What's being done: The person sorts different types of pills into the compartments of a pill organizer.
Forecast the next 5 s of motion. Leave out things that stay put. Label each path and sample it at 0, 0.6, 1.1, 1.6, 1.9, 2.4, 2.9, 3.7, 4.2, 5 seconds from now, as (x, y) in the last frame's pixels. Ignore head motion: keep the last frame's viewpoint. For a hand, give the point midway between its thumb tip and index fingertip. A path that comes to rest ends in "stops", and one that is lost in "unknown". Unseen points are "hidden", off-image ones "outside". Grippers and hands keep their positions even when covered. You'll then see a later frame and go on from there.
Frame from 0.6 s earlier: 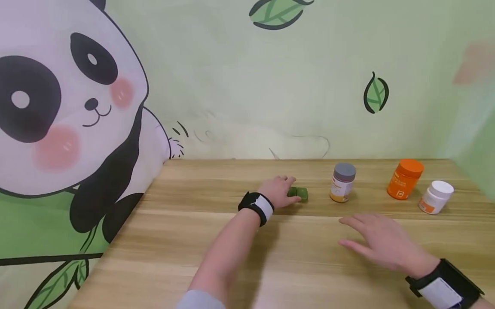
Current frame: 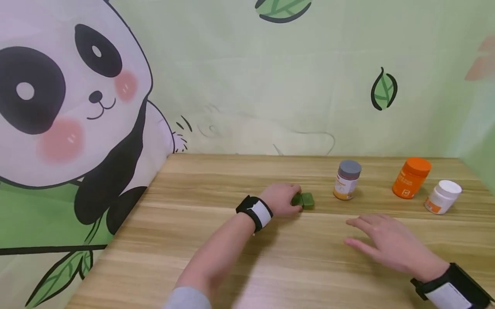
green and yellow pill organizer: (296, 200) (302, 228) stops
left hand: (293, 197) (298, 225) stops
right hand: (335, 226) (322, 228) (308, 226) (307, 226) (307, 227) (307, 227) (307, 227) (307, 208) (305, 204) (348, 173)

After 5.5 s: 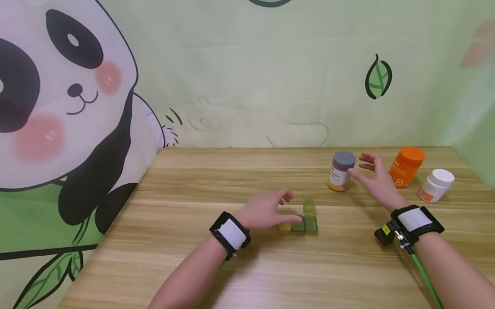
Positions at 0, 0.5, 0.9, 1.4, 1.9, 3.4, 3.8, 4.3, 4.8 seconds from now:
pill bottle with white and yellow label: (339, 177) (340, 176) (340, 176) (345, 197) (350, 231) (313, 262) stops
gray bottle cap with orange interior: (343, 160) (344, 159) (345, 159) (351, 180) (357, 214) (317, 243) stops
left hand: (290, 205) (278, 194) (281, 196) (284, 206) (288, 224) (310, 248) (309, 253) stops
right hand: (346, 160) (331, 160) (329, 161) (333, 180) (337, 213) (300, 240) stops

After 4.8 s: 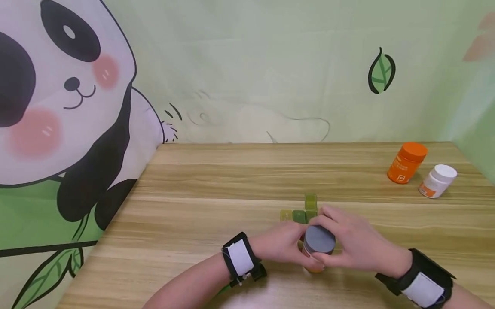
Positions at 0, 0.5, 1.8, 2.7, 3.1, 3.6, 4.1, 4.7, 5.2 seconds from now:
right hand: (301, 236) (299, 237) (310, 234) (307, 229) (316, 228) (303, 235) (295, 230) (317, 228) (305, 230)

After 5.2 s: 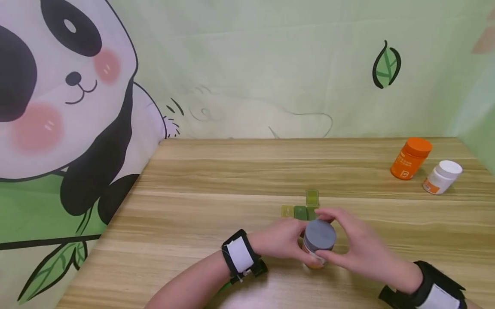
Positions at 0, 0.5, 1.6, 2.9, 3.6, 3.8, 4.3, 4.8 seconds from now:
pill bottle with white and yellow label: (316, 254) (316, 251) (317, 251) (318, 253) (316, 252) (315, 251) (330, 240) (343, 213)
gray bottle cap with orange interior: (320, 234) (338, 216) (361, 204) (362, 211) (362, 211) (362, 211) (362, 211) hidden
left hand: (312, 244) (314, 243) (315, 242) (308, 232) (293, 209) (293, 210) stops
right hand: (307, 226) (319, 210) (345, 199) (335, 212) (302, 238) (301, 239) (310, 225) (323, 209)

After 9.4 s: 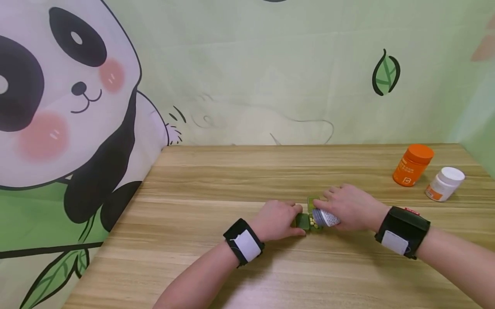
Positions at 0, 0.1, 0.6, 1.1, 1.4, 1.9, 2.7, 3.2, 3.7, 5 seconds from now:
pill bottle with white and yellow label: (330, 217) (330, 217) (329, 218) (330, 217) (338, 213) (346, 230) (324, 252) stops
gray bottle cap with orange interior: hidden hidden hidden hidden hidden (366, 213) (366, 213) (364, 216) (363, 218) (333, 231)
left hand: (294, 220) (294, 220) (294, 220) (293, 221) (294, 221) (294, 220) (294, 219) (309, 219) (326, 240) (323, 246)
right hand: (315, 211) (315, 211) (315, 213) (315, 212) (321, 209) (322, 218) (306, 240) (333, 227) (342, 213) (325, 232)

